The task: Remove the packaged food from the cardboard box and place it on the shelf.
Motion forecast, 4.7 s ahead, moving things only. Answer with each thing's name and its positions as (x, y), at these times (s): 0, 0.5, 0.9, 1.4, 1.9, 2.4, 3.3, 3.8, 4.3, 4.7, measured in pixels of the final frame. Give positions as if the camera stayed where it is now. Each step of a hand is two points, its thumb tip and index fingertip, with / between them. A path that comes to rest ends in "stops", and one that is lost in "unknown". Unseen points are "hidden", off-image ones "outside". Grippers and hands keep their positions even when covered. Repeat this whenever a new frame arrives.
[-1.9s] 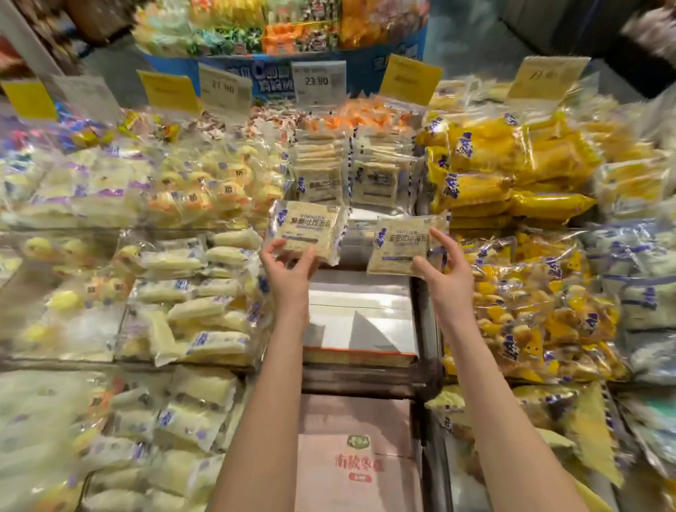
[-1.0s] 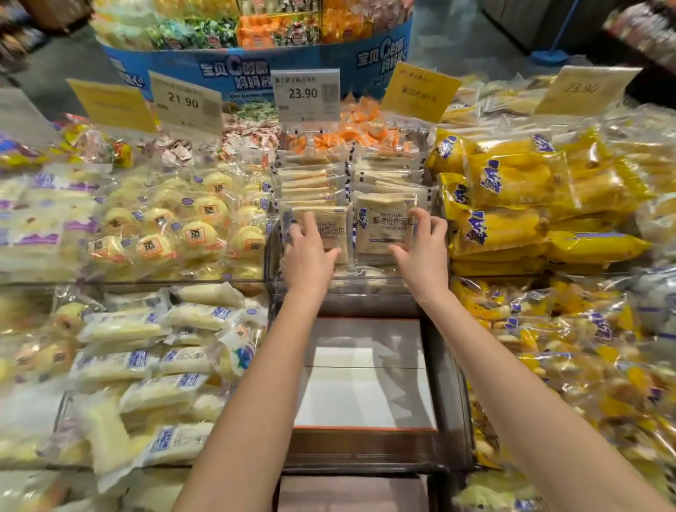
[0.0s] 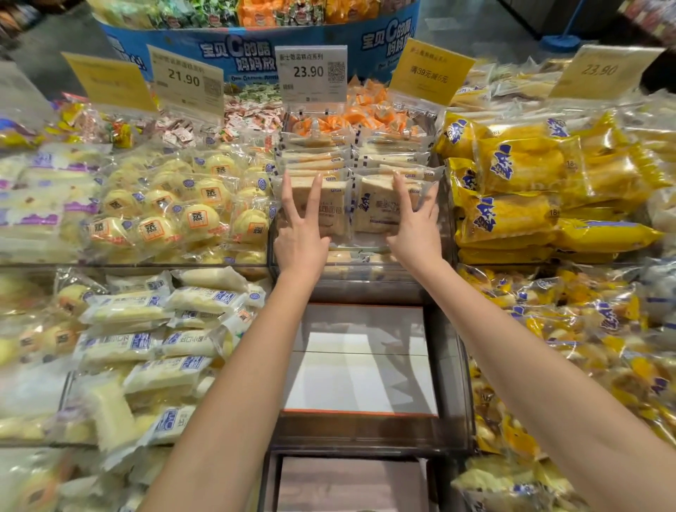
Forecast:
beige wrapped toast packet: (315, 209) (320, 222) stops
left hand: (324, 238)/(318, 171) (344, 289)/(325, 237) (461, 424)/(469, 349) outside unknown
right hand: (391, 234)/(399, 170) (433, 278)/(450, 219) (580, 432)/(588, 346) outside unknown

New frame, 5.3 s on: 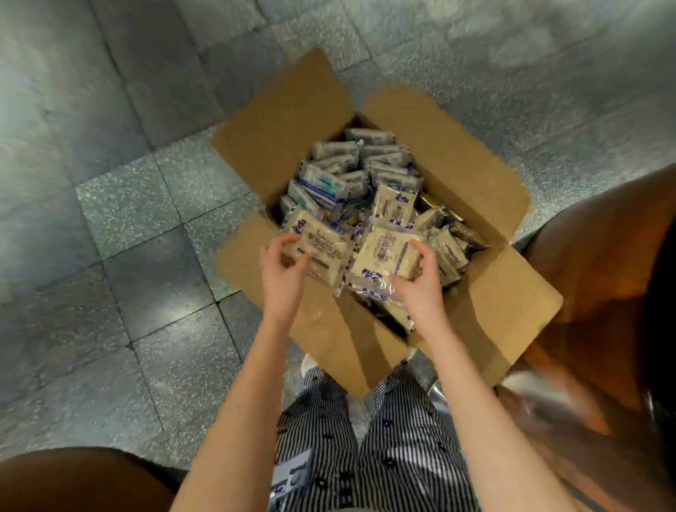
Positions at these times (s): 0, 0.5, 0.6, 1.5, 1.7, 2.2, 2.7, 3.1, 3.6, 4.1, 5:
beige wrapped toast packet: (317, 247) (203, 249) (177, 277) outside outside hidden hidden hidden hidden hidden hidden
beige wrapped toast packet: (384, 257) (335, 257) (315, 266) outside outside hidden hidden hidden hidden hidden hidden
left hand: (309, 253)/(303, 235) (164, 255)/(147, 231) (127, 279)/(112, 254) outside unknown
right hand: (389, 276)/(405, 240) (355, 271)/(384, 252) (329, 280)/(370, 243) outside outside unknown

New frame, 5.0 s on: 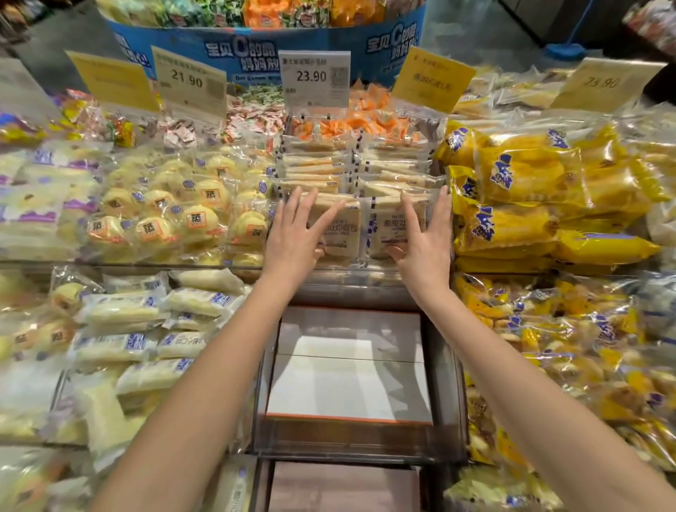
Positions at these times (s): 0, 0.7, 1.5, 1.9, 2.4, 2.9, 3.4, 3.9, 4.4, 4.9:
beige wrapped toast packet: (397, 224) (399, 226) (403, 238) stops
left hand: (318, 248)/(336, 193) (330, 247)/(326, 182) (437, 417)/(445, 342) outside outside outside unknown
right hand: (394, 245)/(409, 191) (389, 249)/(412, 190) (471, 412)/(475, 347) outside outside unknown

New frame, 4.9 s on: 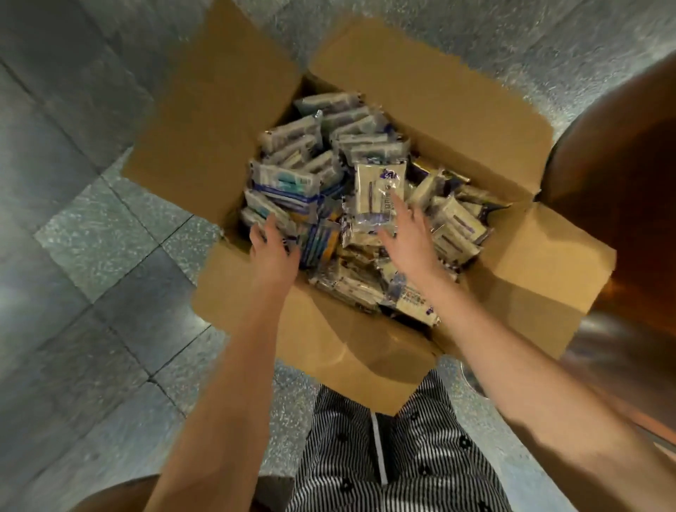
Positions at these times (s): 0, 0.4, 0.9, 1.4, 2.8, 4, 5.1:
beige wrapped toast packet: (260, 223) (261, 225) (257, 240) (231, 287) outside outside outside
beige wrapped toast packet: (378, 191) (378, 189) (354, 209) (360, 285) outside outside outside
left hand: (295, 244)/(270, 216) (288, 230)/(263, 200) (249, 249)/(252, 235) (200, 318)/(190, 289) outside unknown
right hand: (379, 227)/(395, 190) (357, 205)/(386, 167) (352, 226)/(371, 189) (369, 291)/(383, 260) outside outside unknown

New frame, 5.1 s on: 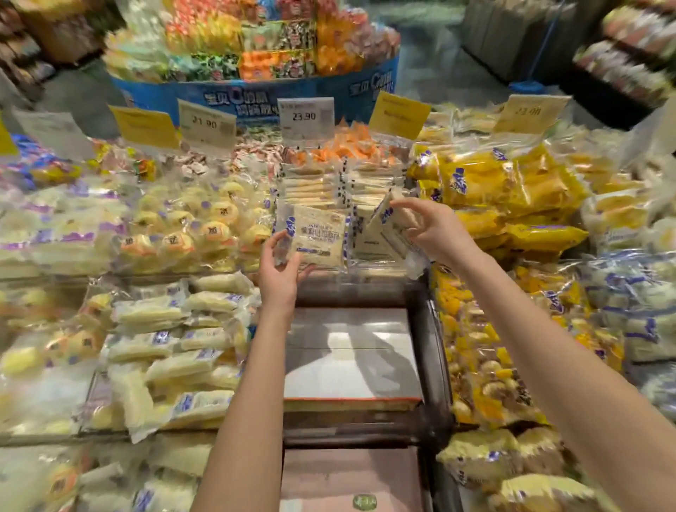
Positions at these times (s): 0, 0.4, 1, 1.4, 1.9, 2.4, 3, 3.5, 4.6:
beige wrapped toast packet: (396, 232) (381, 229) (379, 236) (378, 236) (384, 241) (384, 241) hidden hidden hidden
left hand: (298, 255)/(288, 235) (312, 249)/(289, 224) (315, 254)/(316, 209) (316, 248)/(301, 201) (384, 287)/(400, 237) outside outside unknown
right hand: (410, 234)/(391, 203) (391, 212)/(358, 205) (393, 221)/(359, 219) (385, 232)/(360, 216) (435, 305)/(429, 258) outside outside unknown

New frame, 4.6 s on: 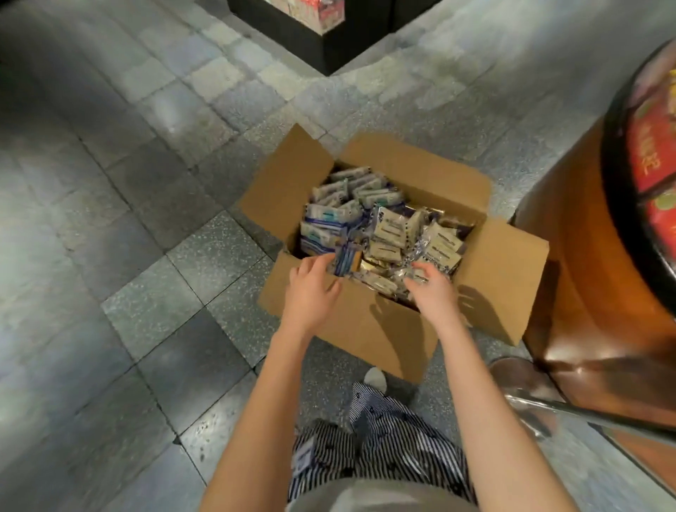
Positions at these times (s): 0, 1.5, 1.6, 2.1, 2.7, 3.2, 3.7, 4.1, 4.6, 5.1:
beige wrapped toast packet: (315, 248) (310, 234) (310, 236) (316, 244) (294, 222) (214, 335) outside hidden hidden hidden
beige wrapped toast packet: (380, 282) (371, 275) (369, 275) (370, 265) (363, 217) (270, 270) outside outside hidden hidden
left hand: (338, 276)/(331, 250) (324, 241)/(317, 244) (323, 242)/(314, 246) (317, 248)/(314, 245) (290, 225)/(290, 224) (198, 343)/(183, 348) outside unknown
right hand: (408, 275)/(417, 259) (385, 274)/(388, 277) (382, 268)/(387, 275) (370, 263)/(378, 255) (371, 217)/(380, 192) (277, 263)/(280, 242) outside outside unknown

